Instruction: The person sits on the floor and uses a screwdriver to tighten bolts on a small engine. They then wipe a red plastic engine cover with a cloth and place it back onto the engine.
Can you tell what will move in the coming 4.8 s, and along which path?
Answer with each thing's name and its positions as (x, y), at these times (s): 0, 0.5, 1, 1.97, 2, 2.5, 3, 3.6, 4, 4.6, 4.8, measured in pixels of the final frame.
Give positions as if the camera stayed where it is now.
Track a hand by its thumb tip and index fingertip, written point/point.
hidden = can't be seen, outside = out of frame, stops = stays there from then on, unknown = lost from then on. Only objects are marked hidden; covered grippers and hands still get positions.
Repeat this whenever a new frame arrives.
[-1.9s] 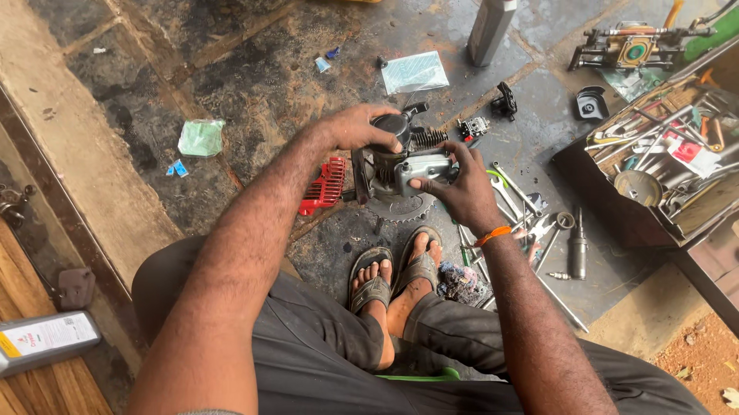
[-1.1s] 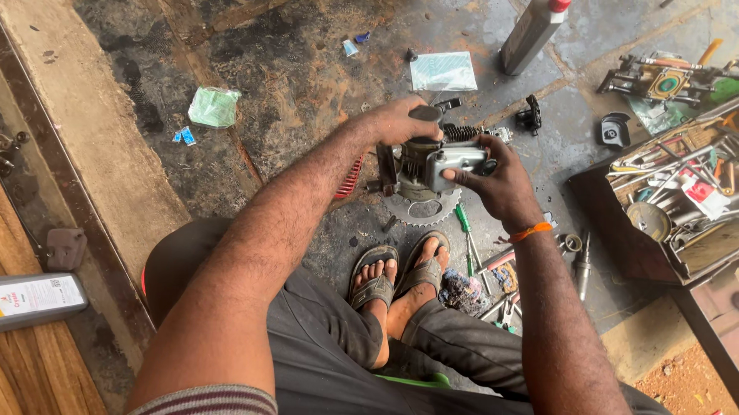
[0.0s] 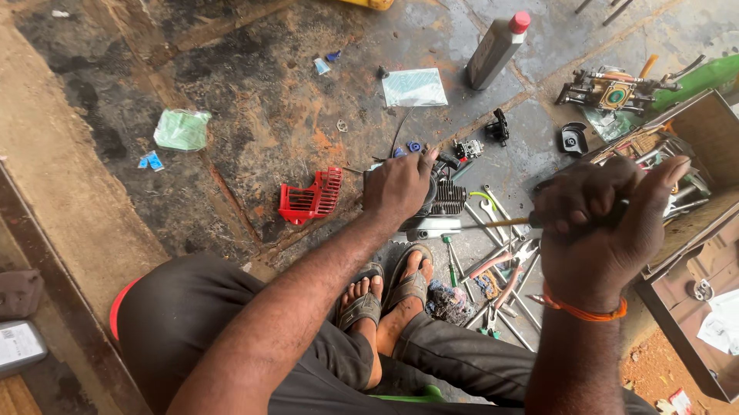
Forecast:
screwdriver with green handle and yellow shaft: (525, 220) (488, 200) (490, 203) (503, 208) (503, 208) (494, 214) (529, 233) (521, 291) stops
left hand: (431, 154)/(419, 178) (436, 167)/(422, 182) (436, 171)/(421, 185) (441, 165)/(423, 179) (441, 165)/(422, 180) (443, 170)/(423, 181) (449, 169)/(426, 171) (517, 147)/(484, 68) (469, 147)/(424, 118) (426, 216)/(416, 163) (426, 215)/(416, 164)
right hand: (676, 182)/(603, 227) (590, 150)/(540, 205) (583, 162)/(543, 208) (621, 168)/(566, 197) (623, 171)/(569, 196) (593, 194)/(547, 219) (658, 214)/(598, 236) (504, 236)/(500, 252) (471, 238)/(471, 235) (430, 249)/(447, 223) (432, 246)/(450, 222)

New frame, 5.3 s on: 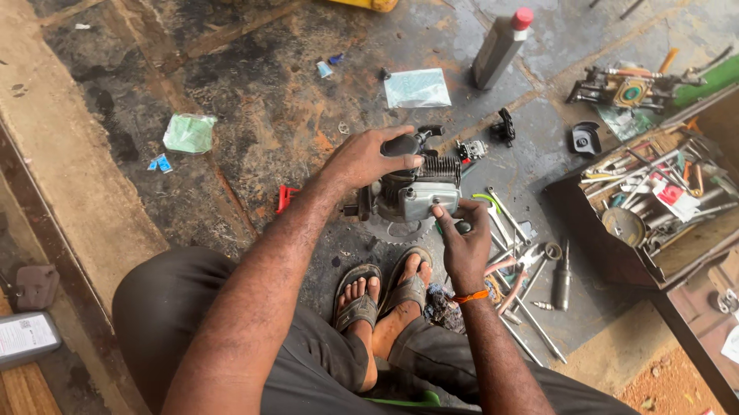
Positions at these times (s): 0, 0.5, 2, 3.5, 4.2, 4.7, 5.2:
small engine with silver muffler: (416, 182) (413, 171) (421, 202) (422, 205) (417, 206) (415, 203) (429, 204)
screwdriver with green handle and yellow shaft: (497, 278) hidden (487, 228) (329, 169) (281, 165) (354, 163) (351, 169)
left hand: (421, 166)/(411, 128) (413, 139)/(408, 114) (437, 189)/(446, 170) (421, 190)/(433, 177) (422, 181)/(430, 174) (427, 187)/(425, 163) (434, 189)/(434, 187)
right hand: (437, 211)/(454, 207) (436, 189)/(456, 189) (657, 186)/(585, 218) (433, 116)/(434, 133) (380, 93)/(373, 83) (426, 162)/(402, 155) (407, 182)/(398, 149)

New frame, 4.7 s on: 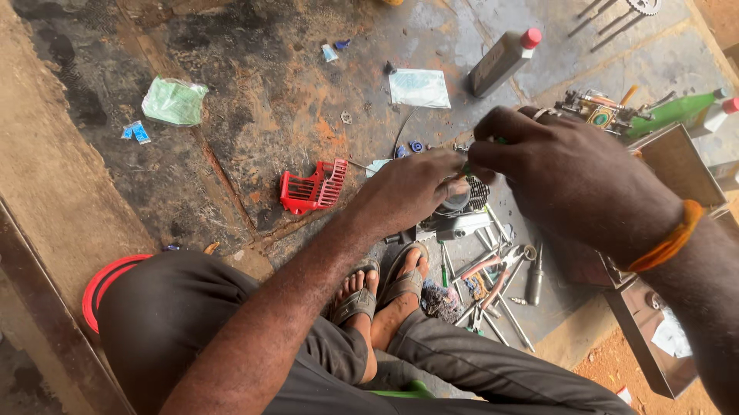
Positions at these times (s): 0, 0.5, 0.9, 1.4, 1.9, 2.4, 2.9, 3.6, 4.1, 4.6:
small engine with silver muffler: (455, 203) (458, 204) (455, 200) (440, 201) (443, 206) (433, 197) (424, 173) (422, 170) (438, 209) (441, 211)
screwdriver with green handle and yellow shaft: (473, 165) (483, 172) (557, 191) hidden hidden hidden hidden hidden hidden hidden
left hand: (470, 189)/(467, 165) (466, 191)/(461, 188) (469, 208)/(435, 156) (448, 203)/(426, 173) (488, 141)/(460, 91) (475, 151)/(429, 153) (478, 107)/(427, 108) (479, 98)/(440, 106) (493, 175)/(444, 156) (484, 175)/(435, 164)
right hand: (495, 167)/(463, 157) (482, 185)/(475, 153) (607, 147)/(614, 139) (457, 222)/(471, 204) (451, 222)/(463, 207) (433, 236)/(457, 206) (434, 190)/(452, 171) (429, 182)/(452, 164) (440, 249)/(459, 222) (438, 254)/(456, 229)

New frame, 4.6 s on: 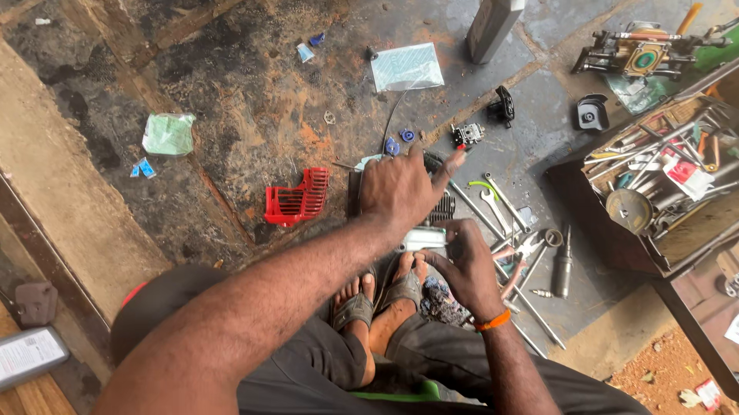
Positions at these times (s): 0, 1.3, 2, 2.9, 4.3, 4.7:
small engine with silver muffler: (418, 210) (422, 198) (414, 198) (420, 202) (408, 236) (412, 229)
screwdriver with green handle and yellow shaft: hidden hidden hidden (480, 267) (561, 277) (506, 220)
left hand: (458, 165)/(412, 157) (451, 148)/(425, 163) (404, 212)/(397, 162) (413, 222)/(399, 164) (435, 167)/(427, 185) (433, 167)/(428, 184)
right hand: (418, 258)/(438, 228) (417, 231)/(432, 190) (413, 216)/(455, 182) (442, 218)/(450, 190) (738, 261)/(633, 278) (659, 155)/(555, 213)

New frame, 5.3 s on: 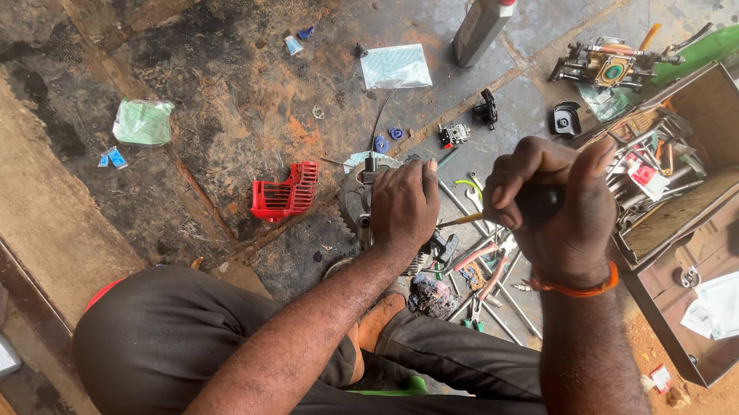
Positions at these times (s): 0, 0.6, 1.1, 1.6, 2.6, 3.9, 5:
screwdriver with green handle and yellow shaft: (487, 216) (486, 216) (481, 220) (477, 213) (481, 236) (491, 234) (507, 250)
left hand: (432, 166)/(425, 180) (435, 167)/(425, 180) (435, 166)/(427, 182) (436, 166)/(427, 182) (439, 168)/(431, 181) (432, 167)/(436, 168) (432, 169)/(436, 170)
right hand: (616, 144)/(512, 210) (615, 152)/(510, 218) (599, 166)/(498, 226) (539, 178)/(483, 208) (525, 263)/(508, 236) (508, 257)/(515, 234) (513, 262)/(528, 255)

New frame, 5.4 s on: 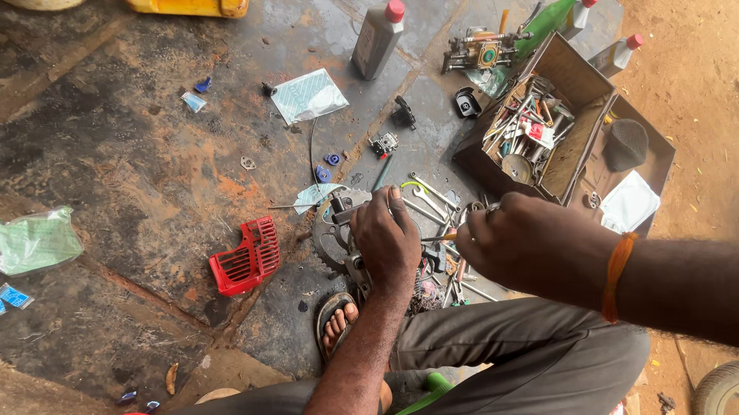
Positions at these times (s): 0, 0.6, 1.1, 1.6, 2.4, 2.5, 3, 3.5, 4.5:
small engine with silver muffler: (388, 251) (387, 251) (390, 251) (389, 251) (389, 256) (393, 255) (401, 248) (394, 251) (405, 252)
screwdriver with green handle and yellow shaft: (456, 236) (462, 241) (464, 236) (477, 243) (483, 239) (484, 228) (456, 203) (463, 191) (462, 198)
left hand: (395, 192)/(393, 193) (395, 191)/(393, 193) (399, 191)/(397, 190) (400, 189)/(400, 188) (393, 190)/(382, 176) (383, 192)/(370, 172) (349, 191)/(355, 166) (399, 216)/(367, 186) (433, 242)/(388, 199)
right hand: (512, 253)/(500, 232) (509, 254)/(500, 233) (510, 249)/(487, 224) (493, 259)/(496, 235) (484, 248)/(507, 245) (500, 237)/(516, 232) (512, 208)/(458, 188) (515, 208)/(473, 181) (529, 215)/(470, 188)

